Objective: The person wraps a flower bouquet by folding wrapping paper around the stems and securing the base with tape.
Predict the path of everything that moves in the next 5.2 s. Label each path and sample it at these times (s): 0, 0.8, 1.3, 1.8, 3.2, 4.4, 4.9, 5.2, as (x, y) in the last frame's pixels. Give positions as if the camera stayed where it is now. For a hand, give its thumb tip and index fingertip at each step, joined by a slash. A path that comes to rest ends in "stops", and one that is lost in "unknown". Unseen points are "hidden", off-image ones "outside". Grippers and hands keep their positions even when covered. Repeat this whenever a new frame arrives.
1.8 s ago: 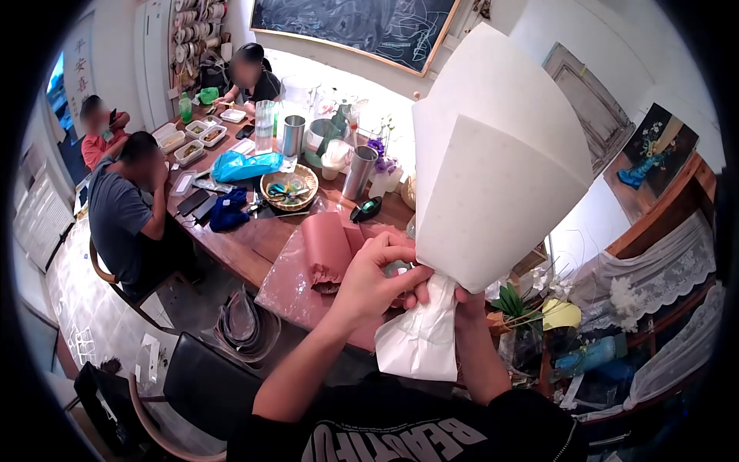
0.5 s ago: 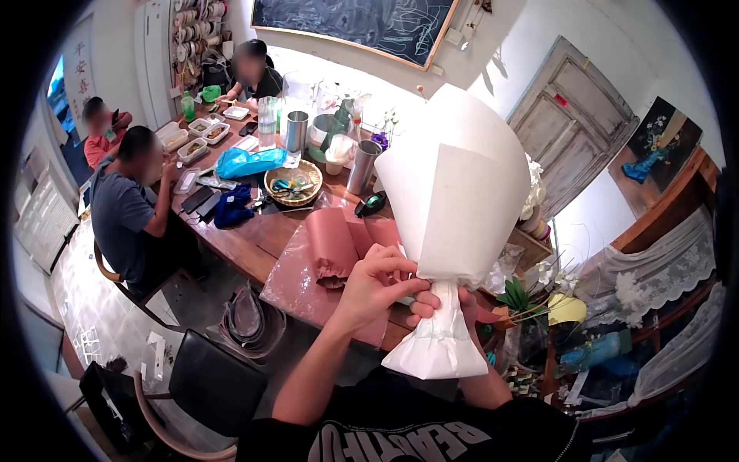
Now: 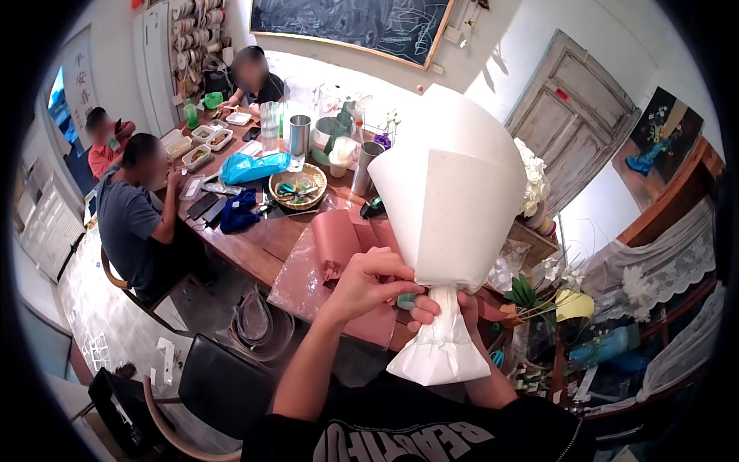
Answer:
red rose bouquet in white paper: (448, 222) (451, 222) (447, 225) (450, 229) (471, 201) (434, 191) (368, 200) (371, 215)
small green tape roll: (405, 301) (402, 306) hidden hidden (404, 282) (428, 261) (383, 277) (372, 296)
left hand: (414, 288)/(415, 281) (409, 278)/(413, 278) (412, 278)/(415, 253) (410, 271)/(412, 250) (414, 286)/(403, 279) (414, 265)/(403, 247) (394, 271)/(386, 251) (399, 273)/(396, 265)
right hand: (466, 292)/(422, 290) (454, 296)/(412, 286) (431, 298)/(402, 286) (425, 299)/(400, 287) (446, 286)/(433, 265) (412, 266)/(423, 228) (415, 294)/(432, 266) (410, 306)/(431, 292)

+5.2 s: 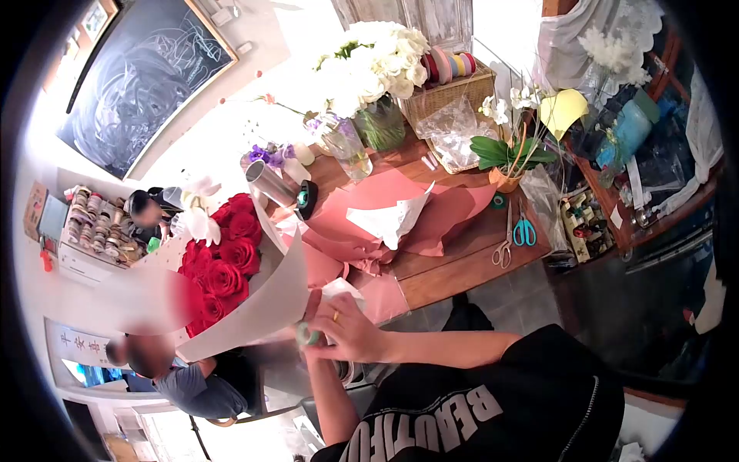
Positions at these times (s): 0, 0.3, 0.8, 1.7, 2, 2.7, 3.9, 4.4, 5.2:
red rose bouquet in white paper: (248, 283) (256, 287) (277, 290) (312, 343) (346, 361) (360, 376) (357, 370) (404, 311) (403, 310)
small green tape roll: (308, 335) (314, 323) (336, 330) (358, 392) (389, 391) (404, 404) (397, 407) (425, 353) (416, 351)
white polka-dot wrapping sheet: (390, 221) (390, 221) (395, 197) (411, 290) (412, 297) (416, 311) (428, 306) (447, 304) (441, 321)
left hand: (313, 297)/(310, 288) (317, 277)/(317, 278) (339, 291)/(340, 296) (369, 357)/(371, 358) (398, 366)/(389, 359) (411, 377)/(398, 373) (407, 381)/(403, 379) (436, 336)/(429, 332) (434, 339)/(432, 335)
right hand: (316, 345)/(316, 325) (421, 214)/(436, 211) (401, 215)/(398, 213) (417, 324)/(420, 317) (412, 332)/(414, 319) (429, 323)/(427, 314) (444, 318)/(446, 313) (440, 332)/(447, 311) (431, 338)/(433, 323)

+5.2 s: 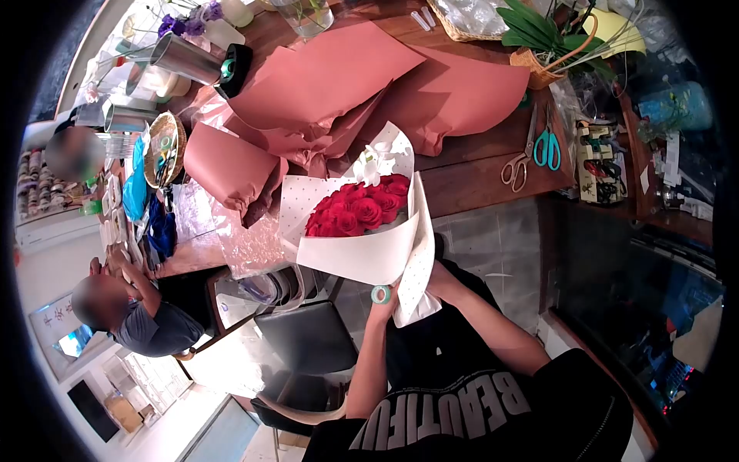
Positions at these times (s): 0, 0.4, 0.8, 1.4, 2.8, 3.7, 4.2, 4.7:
red rose bouquet in white paper: (364, 231) (366, 231) (366, 218) (377, 225) (361, 225) stops
white polka-dot wrapping sheet: (418, 254) (411, 245) (412, 223) (418, 230) (395, 227) (402, 228) (397, 232) (404, 230)
left hand: (406, 280)/(404, 270) (400, 284)/(397, 270) (402, 284)/(383, 265) (417, 306)/(406, 273) (404, 275)/(389, 267) (399, 273)/(392, 265) (394, 275)/(390, 267) (382, 282)/(382, 274)
right hand: (403, 284)/(406, 254) (403, 291)/(403, 251) (403, 286)/(396, 249) (409, 286)/(402, 248) (405, 282)/(399, 251) (406, 268)/(399, 262) stops

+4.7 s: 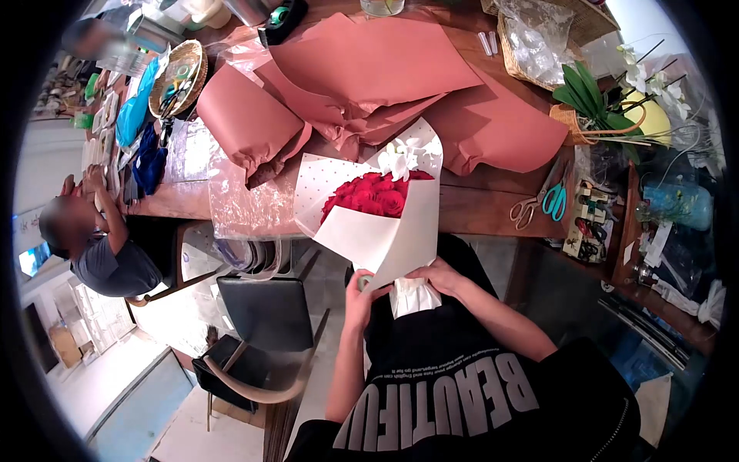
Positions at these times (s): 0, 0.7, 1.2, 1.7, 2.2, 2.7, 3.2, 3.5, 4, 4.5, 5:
red rose bouquet in white paper: (376, 222) (374, 220) (375, 216) (377, 220) (381, 215) (385, 216) (377, 219) (362, 242) hidden hidden hidden
small green tape roll: (365, 282) hidden hidden hidden hidden hidden (387, 296) (378, 349) outside hidden hidden
white polka-dot wrapping sheet: (411, 237) (409, 234) (408, 235) (408, 238) (409, 233) (412, 239) (406, 241) (411, 286) hidden hidden hidden
left hand: (377, 281)/(377, 274) (394, 285)/(396, 284) (408, 279)/(408, 287) (401, 286)/(401, 290) (392, 276)/(379, 273) (387, 284)/(383, 273) (403, 293)/(388, 283) (391, 353)/(378, 330) unknown
right hand: (407, 277)/(402, 260) (406, 283)/(398, 262) (402, 282)/(393, 260) (406, 284)/(395, 268) (404, 280)/(398, 260) (405, 276)/(400, 261) (395, 279)/(394, 261) (390, 327)/(388, 299) unknown

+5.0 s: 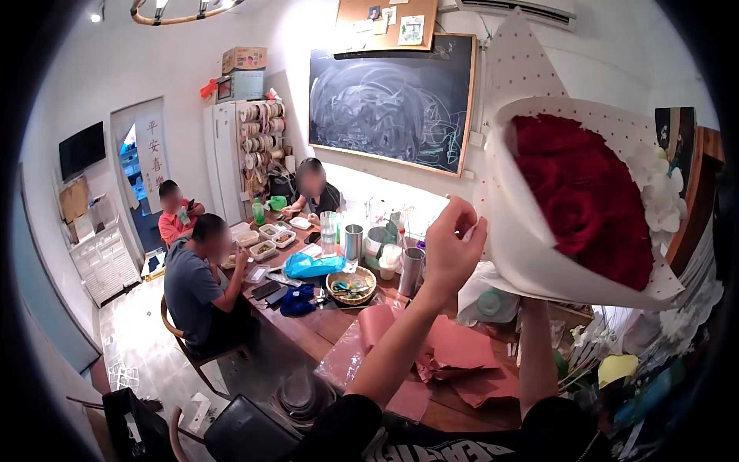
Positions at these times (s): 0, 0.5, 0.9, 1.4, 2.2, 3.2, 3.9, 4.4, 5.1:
red rose bouquet in white paper: (572, 208) (544, 209) (527, 216) (476, 214) (462, 245) (437, 263) (437, 270) (441, 287) (471, 281)
small green tape roll: (490, 303) (474, 315) (481, 321) (452, 305) (443, 319) (427, 342) (426, 340) (436, 342) (450, 343)
white polka-dot wrapping sheet: (583, 296) (563, 255) (548, 270) (503, 267) (471, 255) (462, 302) (483, 309) (480, 342) (487, 304)
left hand: (483, 223)/(473, 220) (480, 289)/(483, 259) (471, 297)/(478, 283) (482, 305)/(482, 288) (473, 315)/(472, 292) (459, 330)/(454, 317) (434, 304)/(434, 299) (436, 318)/(434, 311) (469, 329)/(472, 321)
right hand: (507, 254)/(511, 237) (488, 268)/(491, 249) (478, 270)/(481, 252) (465, 290)/(467, 272) (480, 317)/(486, 292) (479, 334)/(477, 327) (449, 350)/(460, 318) (434, 356)/(456, 332) (472, 329)/(500, 312)

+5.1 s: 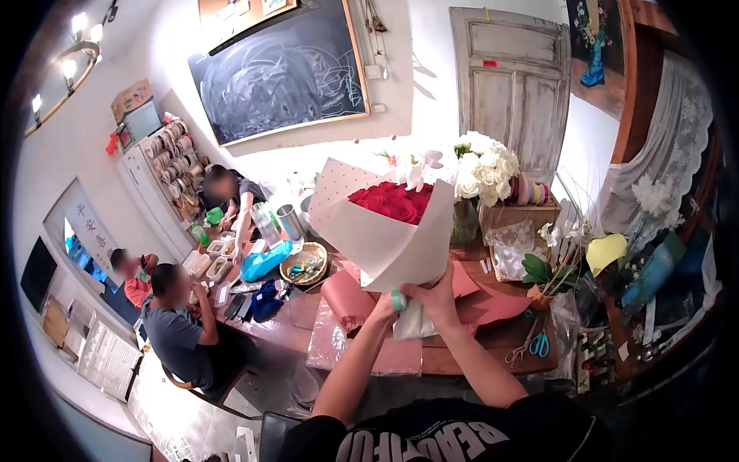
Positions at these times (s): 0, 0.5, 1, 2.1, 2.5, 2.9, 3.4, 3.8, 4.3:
red rose bouquet in white paper: (390, 231) (385, 232) (386, 215) (381, 210) (384, 213) (376, 198) (362, 200) (386, 217) (387, 227)
small green tape roll: (398, 300) (388, 287) (383, 286) (411, 277) (386, 298) (381, 291) (383, 304) (398, 318) (407, 318)
white polka-dot wrapping sheet: (418, 248) (401, 223) (396, 215) (392, 219) (397, 222) (399, 204) (397, 210) (424, 256) (435, 261)
left hand: (411, 280)/(415, 267) (427, 278)/(424, 265) (417, 273)/(403, 257) (419, 260)/(417, 253) (411, 259)/(409, 252) (414, 245)/(414, 240) (419, 260)/(415, 244) (419, 272)/(417, 267) (430, 276)/(430, 270)
right hand: (404, 287)/(434, 254) (440, 272)/(440, 265) (438, 268)/(438, 265) (406, 286)/(414, 274) (391, 312)/(390, 298) (422, 259)/(427, 248) (421, 264)/(427, 261) (432, 284)/(435, 283) (436, 297)/(447, 282)

